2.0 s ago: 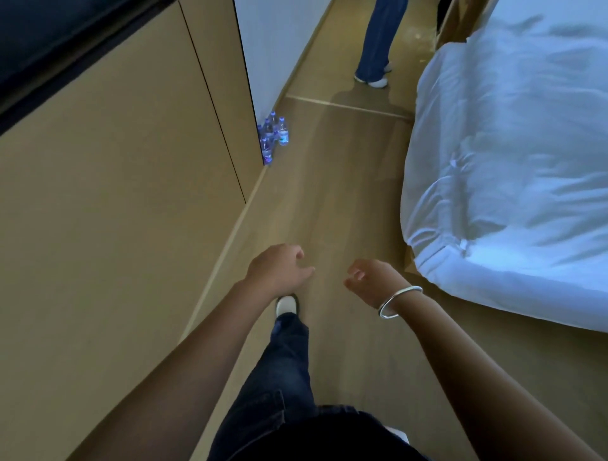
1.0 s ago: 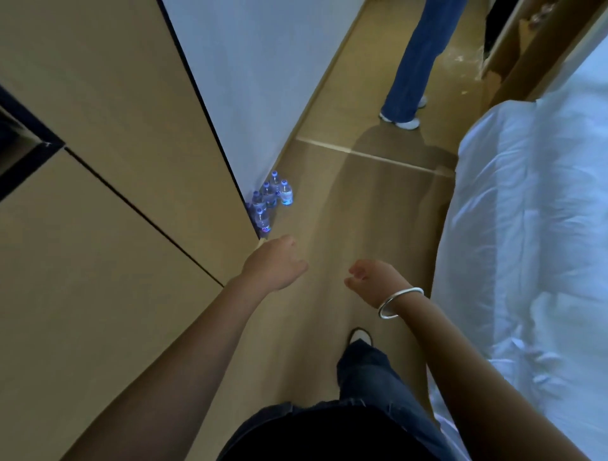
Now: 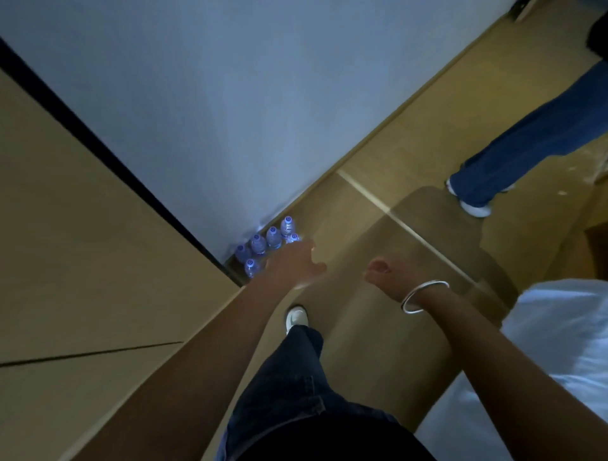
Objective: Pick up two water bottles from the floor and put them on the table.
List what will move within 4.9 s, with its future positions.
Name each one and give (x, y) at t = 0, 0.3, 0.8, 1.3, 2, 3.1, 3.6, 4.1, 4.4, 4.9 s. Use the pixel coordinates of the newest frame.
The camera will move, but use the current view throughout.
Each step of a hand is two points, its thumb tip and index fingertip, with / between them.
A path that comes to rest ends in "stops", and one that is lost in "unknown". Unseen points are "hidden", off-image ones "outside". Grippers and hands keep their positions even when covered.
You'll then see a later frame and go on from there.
clear water bottle with blue cap: (294, 240) (294, 240) (294, 240) (294, 240) (295, 241) (303, 263) (336, 417) outside outside outside
clear water bottle with blue cap: (288, 226) (288, 226) (288, 226) (288, 226) (286, 226) (301, 225) (313, 357) outside outside outside
left hand: (322, 261)/(313, 243) (308, 223)/(296, 215) (308, 211)/(294, 213) (304, 243)/(289, 244) (303, 241)/(287, 236) (315, 247)/(293, 259) (335, 391)/(344, 433) outside outside outside
right hand: (363, 272)/(368, 276) (343, 225)/(349, 228) (332, 197)/(330, 199) (309, 223)/(310, 217) (285, 235)/(284, 225) (311, 235)/(293, 224) (336, 375)/(300, 363) outside outside outside

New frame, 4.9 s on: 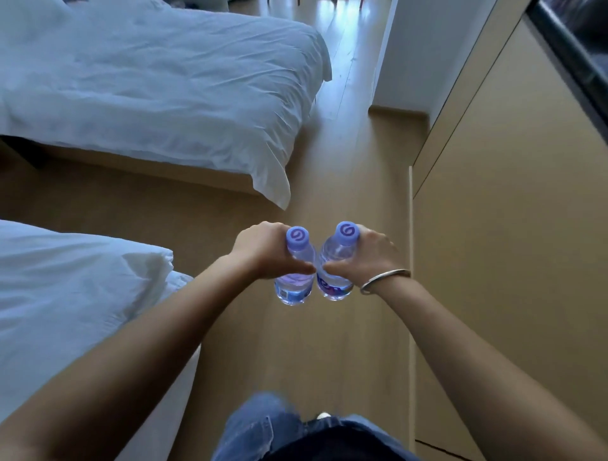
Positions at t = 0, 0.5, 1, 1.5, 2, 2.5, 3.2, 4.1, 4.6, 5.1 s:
clear water bottle with blue cap: (295, 265) (286, 152) (278, 91) (311, 53) (329, 21) outside outside outside outside outside
clear water bottle with blue cap: (339, 261) (320, 164) (308, 103) (332, 66) (350, 32) outside outside outside outside outside
left hand: (315, 265)/(293, 254) (302, 157)/(284, 152) (292, 98)/(276, 94) (320, 59)/(309, 59) (336, 27)/(324, 26) outside outside outside outside outside
right hand: (322, 260)/(341, 248) (309, 162)/(322, 156) (300, 103)/(312, 96) (326, 65)/(334, 63) (344, 32)/(352, 28) outside outside outside outside outside

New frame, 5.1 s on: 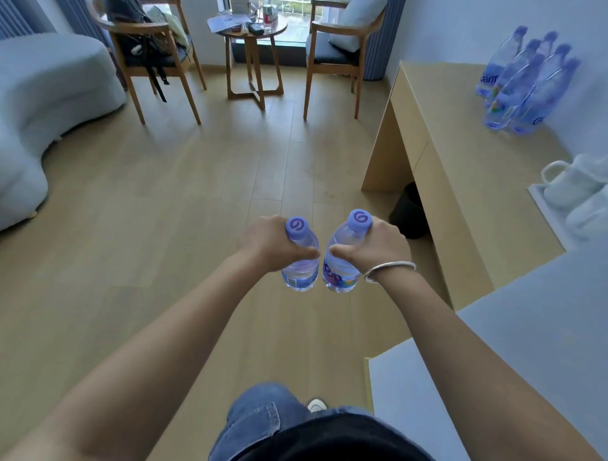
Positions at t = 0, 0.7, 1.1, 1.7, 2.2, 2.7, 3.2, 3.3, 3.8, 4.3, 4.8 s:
clear water bottle with blue cap: (299, 255) (345, 98) (395, 73) (463, 54) (468, 54) (471, 58) (475, 68) (473, 68) (473, 68) hidden hidden
clear water bottle with blue cap: (347, 252) (379, 109) (424, 86) (478, 72) (482, 72) (481, 66) (483, 68) (483, 68) (481, 70) hidden hidden
left hand: (317, 251)/(287, 248) (358, 104)/(340, 97) (404, 79)/(389, 71) (471, 60)/(457, 53) (479, 58)/(467, 58) (471, 67)/(481, 57) (462, 83)/(469, 73) (452, 89)/(455, 88) (453, 110)/(461, 116) (378, 176)/(393, 190) (333, 269)/(346, 284)
right hand: (334, 245)/(357, 243) (375, 110)/(384, 111) (421, 90)/(433, 92) (473, 73)/(484, 76) (473, 75)/(490, 75) (473, 68)/(492, 75) (479, 68)/(500, 80) (477, 71)/(499, 82) (460, 118)/(467, 129) (355, 190)/(355, 203) (296, 274)/(289, 291)

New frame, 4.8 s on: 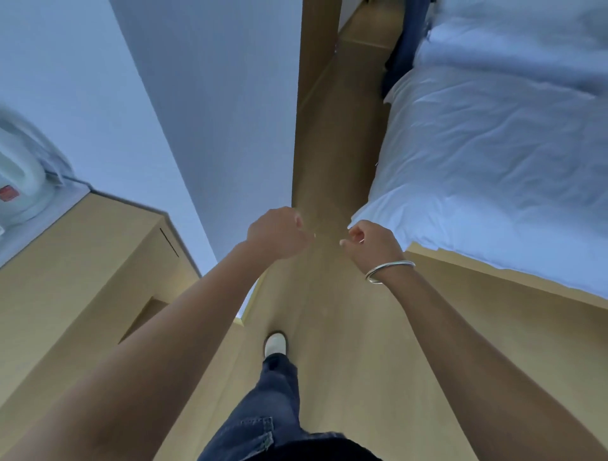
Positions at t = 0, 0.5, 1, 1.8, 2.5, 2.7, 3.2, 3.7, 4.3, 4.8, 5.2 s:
left hand: (310, 230)/(300, 225) (321, 143)/(313, 143) (340, 113)/(333, 115) (372, 65)/(366, 68) (372, 27)/(366, 28) (373, 24)/(367, 25) (386, 5)/(381, 7) (385, 0)/(379, 3) outside outside outside
right hand: (342, 237)/(348, 233) (341, 153)/(346, 154) (357, 121)/(361, 124) (393, 75)/(394, 78) (384, 38)/(386, 42) (386, 33)/(387, 35) (397, 15)/(397, 18) (394, 9)/(394, 11) outside outside outside

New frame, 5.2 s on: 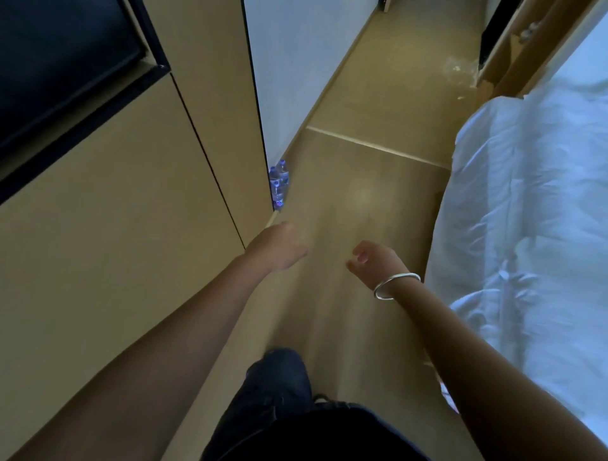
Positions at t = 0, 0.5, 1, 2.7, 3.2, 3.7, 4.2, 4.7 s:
clear water bottle with blue cap: (277, 194) (277, 194) (277, 194) (277, 194) (277, 194) (283, 189) (295, 158) (295, 103)
clear water bottle with blue cap: (283, 174) (283, 174) (283, 174) (283, 174) (289, 176) (294, 178) (303, 159) (293, 114)
left hand: (304, 246)/(294, 242) (306, 136)/(300, 135) (309, 102)/(303, 108) (292, 179)/(282, 190) (284, 188)/(271, 198) (287, 183)/(279, 191) (299, 153)/(288, 159) (290, 98)/(282, 99)
right hand: (347, 260)/(351, 254) (336, 145)/(339, 144) (336, 105)/(339, 106) (300, 162)/(300, 162) unknown

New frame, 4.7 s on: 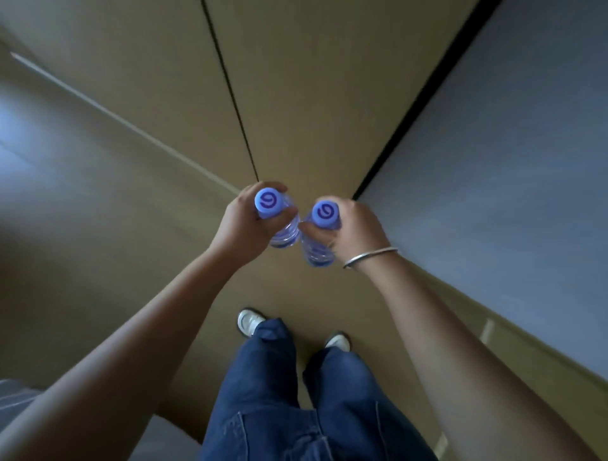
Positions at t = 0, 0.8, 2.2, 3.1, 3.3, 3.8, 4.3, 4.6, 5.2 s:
clear water bottle with blue cap: (278, 218) outside outside outside outside outside outside outside outside
clear water bottle with blue cap: (321, 233) outside outside outside outside outside outside outside outside
left hand: (294, 208)/(287, 192) outside outside outside outside outside outside outside outside
right hand: (295, 225)/(313, 224) outside outside outside outside outside outside outside outside

